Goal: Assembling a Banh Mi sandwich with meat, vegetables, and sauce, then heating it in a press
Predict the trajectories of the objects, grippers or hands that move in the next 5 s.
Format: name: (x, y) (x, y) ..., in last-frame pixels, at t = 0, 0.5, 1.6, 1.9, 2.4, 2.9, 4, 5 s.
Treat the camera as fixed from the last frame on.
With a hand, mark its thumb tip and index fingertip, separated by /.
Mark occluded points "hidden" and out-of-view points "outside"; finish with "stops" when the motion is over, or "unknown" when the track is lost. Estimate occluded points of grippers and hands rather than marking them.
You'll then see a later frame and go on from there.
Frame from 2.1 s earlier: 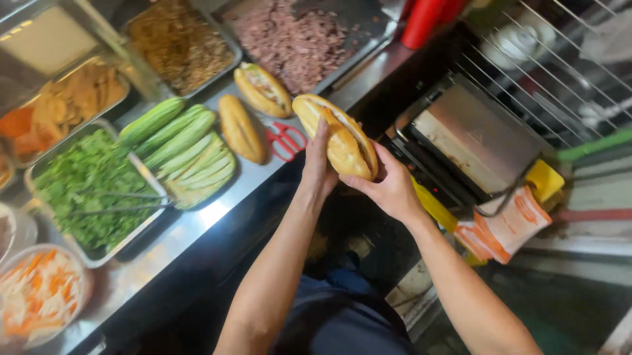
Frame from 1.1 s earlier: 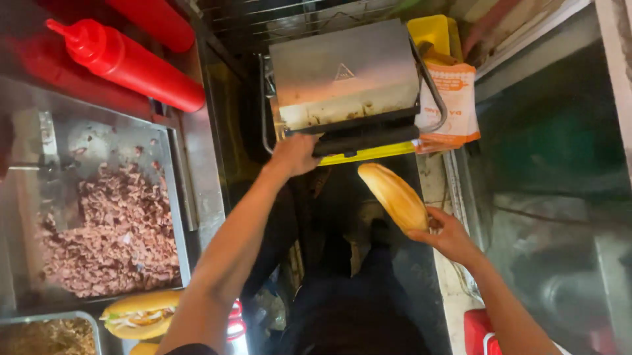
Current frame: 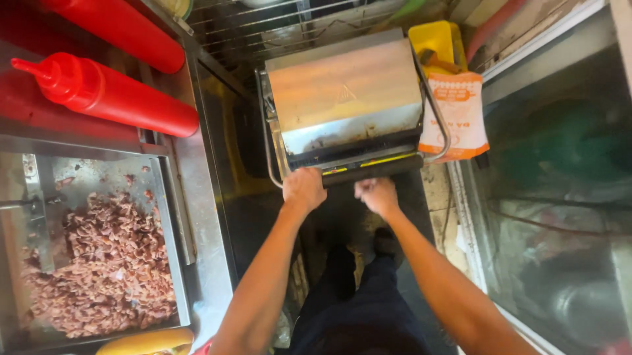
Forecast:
sandwich press lid: (345, 99) (330, 112) (330, 112) (330, 112) hidden hidden hidden hidden
left hand: (322, 187)/(316, 181) (294, 191)/(281, 183) outside outside outside outside outside outside
right hand: (358, 187)/(360, 189) (268, 112)/(268, 109) outside outside outside outside outside outside

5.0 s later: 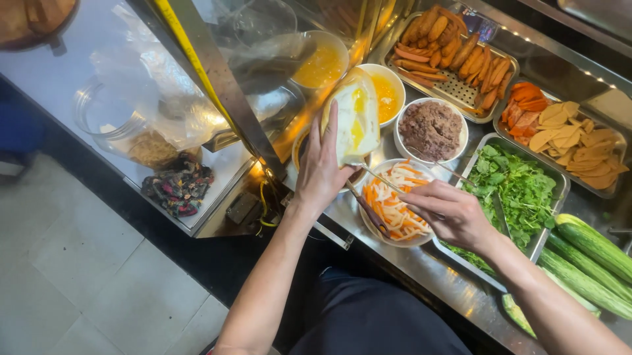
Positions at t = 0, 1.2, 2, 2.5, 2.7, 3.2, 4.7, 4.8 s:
split baguette: (352, 118) (345, 122) (375, 130) (419, 138) (409, 122) (419, 134) (453, 157) (498, 178)
metal butter spoon: (377, 177) hidden hidden (357, 112) stops
metal pâté spoon: (449, 171) (442, 142) (446, 156) (457, 127) (444, 195) (468, 121) hidden hidden
left hand: (356, 168)/(333, 101) (355, 166)/(324, 111) (381, 173)/(350, 115) (420, 182)/(394, 111) (410, 175)/(389, 100) (412, 186)/(402, 113) (433, 204)/(427, 140) (470, 221)/(471, 158)
right hand: (411, 197)/(402, 192) (434, 173)/(443, 147) (450, 165)/(443, 163) (474, 153)/(465, 143) (450, 201)/(442, 191) (481, 143)/(473, 131) (496, 195)/(505, 175) (589, 229)/(593, 213)

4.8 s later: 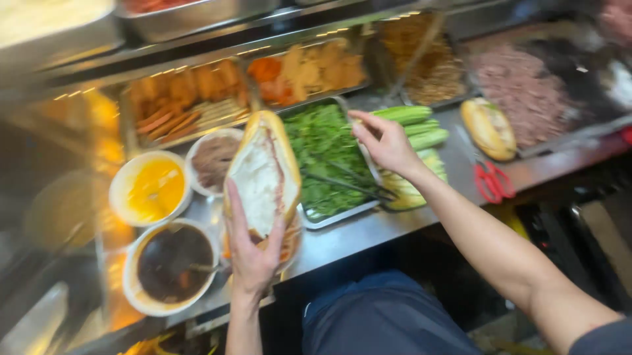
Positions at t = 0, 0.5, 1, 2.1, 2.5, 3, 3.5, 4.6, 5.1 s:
split baguette: (264, 176) (537, 132) (503, 135) (485, 150) (538, 138) (508, 135) (349, 222) (326, 210) (309, 229)
red squeeze bottle: hidden outside outside (621, 103) outside outside hidden hidden hidden
metal tongs: (346, 181) (346, 181) (346, 181) (346, 181) (346, 181) (346, 181) (346, 181) (392, 186) (361, 184)
left hand: (282, 220)/(231, 184) (537, 171)/(502, 122) (519, 167)/(476, 129) (509, 185)/(459, 146) (557, 179)/(507, 133) (522, 167)/(476, 134) (385, 236)/(324, 249) (359, 225)/(292, 221) (347, 242)/(275, 248)
right hand: (360, 129)/(354, 115) outside outside (583, 118)/(618, 95) outside outside/(616, 137) (395, 180)/(389, 166) (421, 202)/(407, 179) (385, 196)/(372, 177)

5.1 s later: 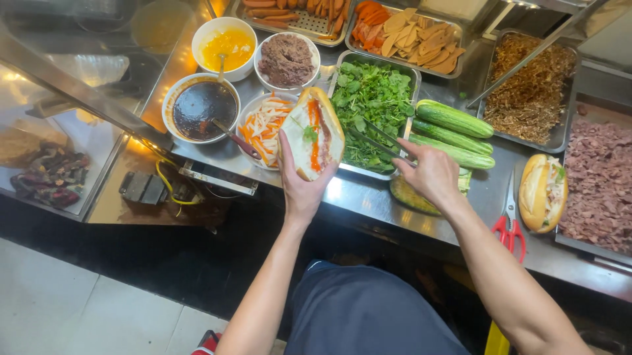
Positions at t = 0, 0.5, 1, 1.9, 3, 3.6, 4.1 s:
split baguette: (313, 134) (340, 127) (355, 104) (368, 135) (373, 117) (357, 87) (372, 60)
metal tongs: (383, 141) (426, 137) (414, 149) (463, 190) (420, 159) (417, 63) (426, 58)
bunch of cilantro: hidden (386, 113) (354, 108) (367, 136) (363, 117) (348, 86) (363, 60)
cucumber slices: hidden hidden hidden (434, 178) (377, 125) (353, 97) (369, 76)
left hand: (335, 167)/(278, 128) (357, 160)/(308, 120) (375, 149)/(325, 102) (379, 170)/(339, 126) (389, 161)/(339, 112) (375, 121)/(323, 82) (388, 93)/(336, 52)
right hand: (396, 164)/(397, 143) (436, 162)/(438, 141) (433, 179)/(436, 149) (491, 214)/(491, 192) (427, 186)/(439, 163) (418, 79)/(426, 65) (446, 74)/(443, 59)

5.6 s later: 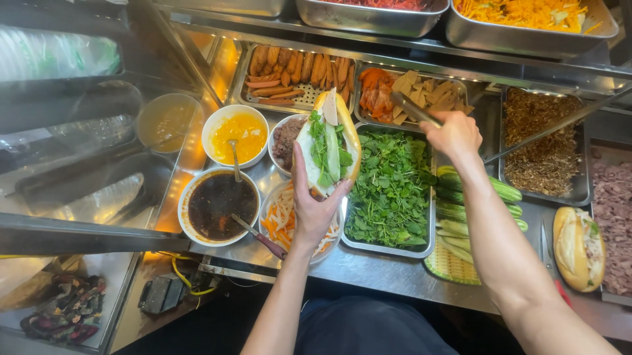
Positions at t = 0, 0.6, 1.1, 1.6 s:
metal tongs: (415, 109) (383, 68) (387, 73) (391, 73)
right hand: (417, 125)/(426, 114) (394, 84)/(404, 75) (394, 84)/(398, 71) (403, 84)/(401, 70)

